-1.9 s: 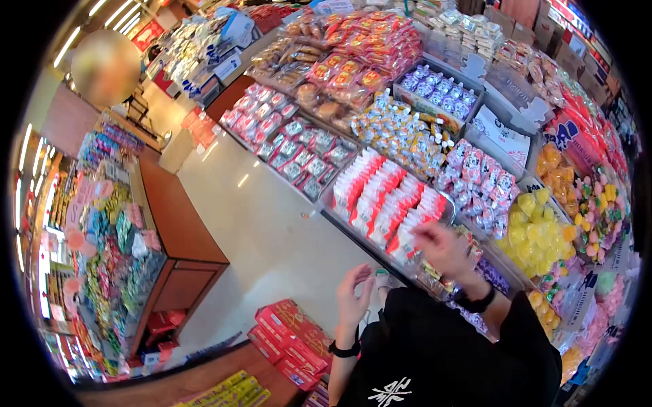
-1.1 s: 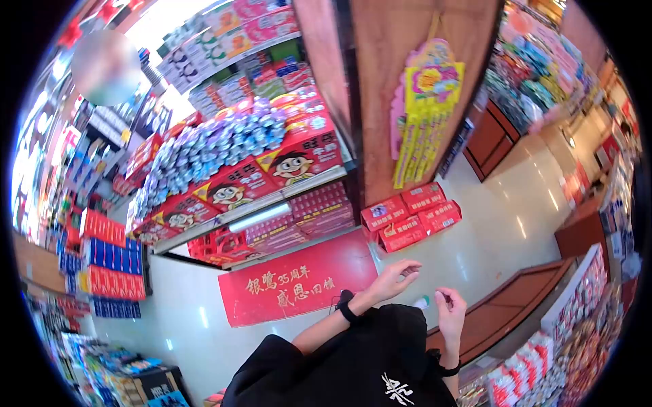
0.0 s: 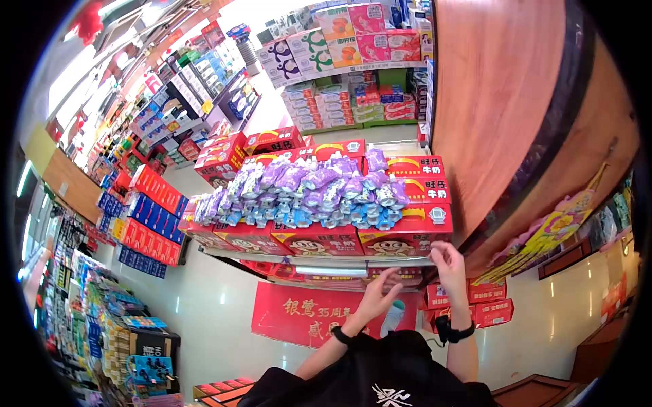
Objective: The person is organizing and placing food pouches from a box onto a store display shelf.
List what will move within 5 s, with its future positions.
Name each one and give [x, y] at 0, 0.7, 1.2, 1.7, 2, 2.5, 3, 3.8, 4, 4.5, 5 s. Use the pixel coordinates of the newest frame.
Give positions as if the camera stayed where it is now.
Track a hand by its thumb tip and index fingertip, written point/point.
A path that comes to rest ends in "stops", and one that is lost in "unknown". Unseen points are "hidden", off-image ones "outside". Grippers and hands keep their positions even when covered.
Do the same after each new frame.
purple spouted drink pouch: [398, 192] [399, 189] [411, 194] [396, 273] [410, 291] [431, 394] outside hidden hidden hidden hidden
left hand: [400, 284]/[398, 267] [392, 218]/[385, 190] [387, 217]/[392, 195] [387, 273]/[390, 273] [400, 301]/[407, 298] [424, 406]/[435, 404] outside unknown
right hand: [433, 248]/[432, 244] [397, 189]/[406, 193] [412, 191]/[418, 191] [396, 282]/[399, 292] [400, 311]/[408, 320] outside outside unknown

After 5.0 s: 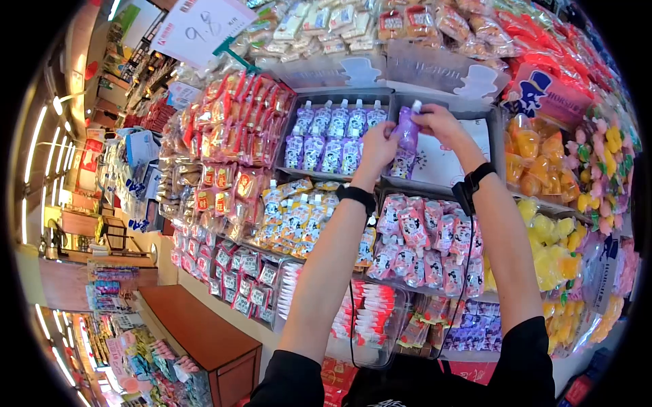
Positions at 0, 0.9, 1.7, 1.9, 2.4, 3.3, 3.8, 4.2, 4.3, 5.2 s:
left hand: [398, 130]/[392, 119] [415, 149]/[399, 124] [415, 145]/[397, 127] [407, 140]/[397, 133] [411, 142]/[395, 126] [415, 145]/[407, 144] [387, 190]/[375, 200] [416, 169]/[406, 161] [415, 163]/[404, 151] [416, 157]/[404, 136]
right hand: [411, 114]/[411, 111] [407, 113]/[409, 112] [405, 110]/[408, 112] [404, 114]/[406, 115] [403, 113]/[407, 116] [397, 119]/[410, 108] [397, 118]/[409, 122] [407, 121]/[411, 123] [416, 123]/[418, 122] [406, 127]/[408, 127]

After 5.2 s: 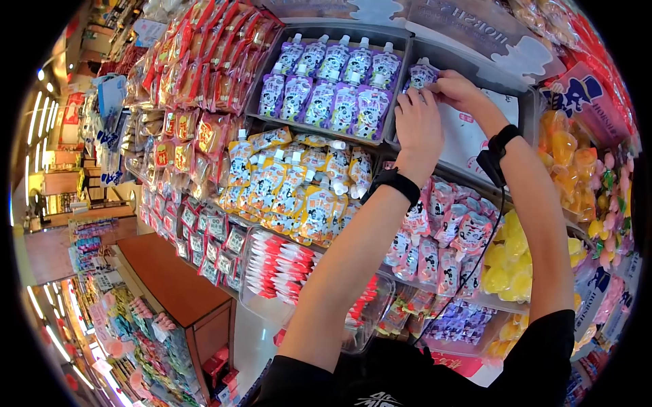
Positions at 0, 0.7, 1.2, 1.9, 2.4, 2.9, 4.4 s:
left hand: [431, 122]/[421, 91] [419, 114]/[408, 88] [426, 119]/[412, 94] [454, 115]/[420, 77] [288, 351]/[279, 336] outside outside
right hand: [422, 80]/[423, 80] [422, 76]/[431, 63] [425, 71]/[432, 67] [428, 75]/[434, 73] [481, 143]/[479, 119] outside outside

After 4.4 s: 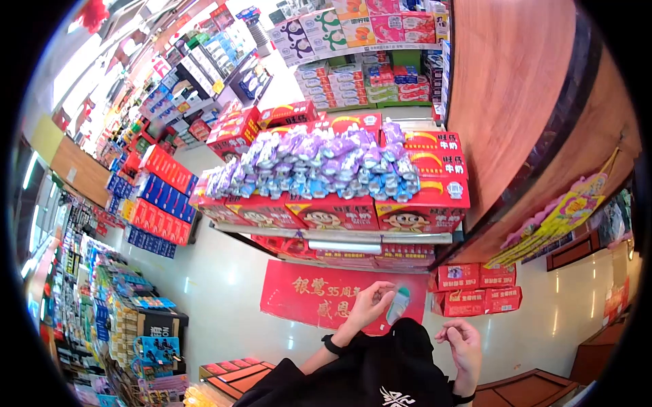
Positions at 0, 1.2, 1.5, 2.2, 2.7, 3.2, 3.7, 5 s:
purple spouted drink pouch: [392, 133] [389, 139] [389, 136] [383, 107] [373, 282] [423, 330] outside hidden
left hand: [394, 289]/[394, 281] [332, 229]/[333, 220] [332, 229]/[332, 221] [325, 219]/[328, 207] [358, 273]/[364, 267] [418, 331]/[417, 322] outside unknown
right hand: [449, 323]/[444, 322] [389, 133]/[398, 134] [389, 133]/[391, 133] [387, 122]/[389, 108] [373, 282]/[384, 271] [416, 339]/[425, 338] outside unknown

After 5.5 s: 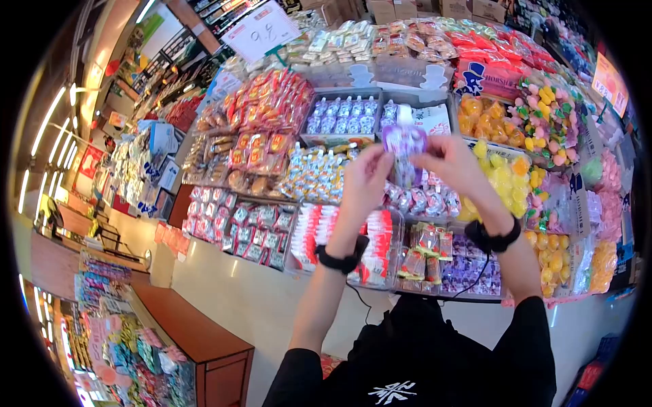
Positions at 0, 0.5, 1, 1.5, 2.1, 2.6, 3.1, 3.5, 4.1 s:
purple spouted drink pouch: [404, 148] [401, 103] [407, 109] [408, 112] [407, 111] [411, 115] [411, 115] hidden hidden
left hand: [390, 152]/[393, 148] [401, 104]/[394, 99] [413, 116]/[405, 110] [413, 118]/[404, 112] [411, 116]/[403, 110] [407, 108]/[405, 105] [385, 257]/[381, 253] unknown
right hand: [413, 158]/[419, 156] [403, 97]/[411, 103] [412, 105]/[412, 109] [411, 110]/[411, 110] [407, 106]/[410, 109] [416, 89]/[418, 91] [482, 199]/[487, 203] unknown

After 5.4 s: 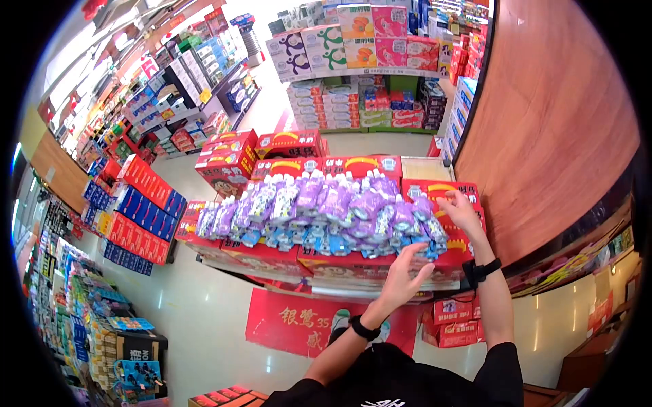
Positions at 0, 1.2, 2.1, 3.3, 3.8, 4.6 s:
purple spouted drink pouch: [422, 209] [435, 199] [453, 381] outside hidden hidden
left hand: [430, 263]/[426, 242] [374, 273]/[375, 246] [448, 386]/[460, 377] outside unknown
right hand: [439, 198]/[445, 193] [434, 200]/[442, 193] [449, 401]/[459, 401] unknown

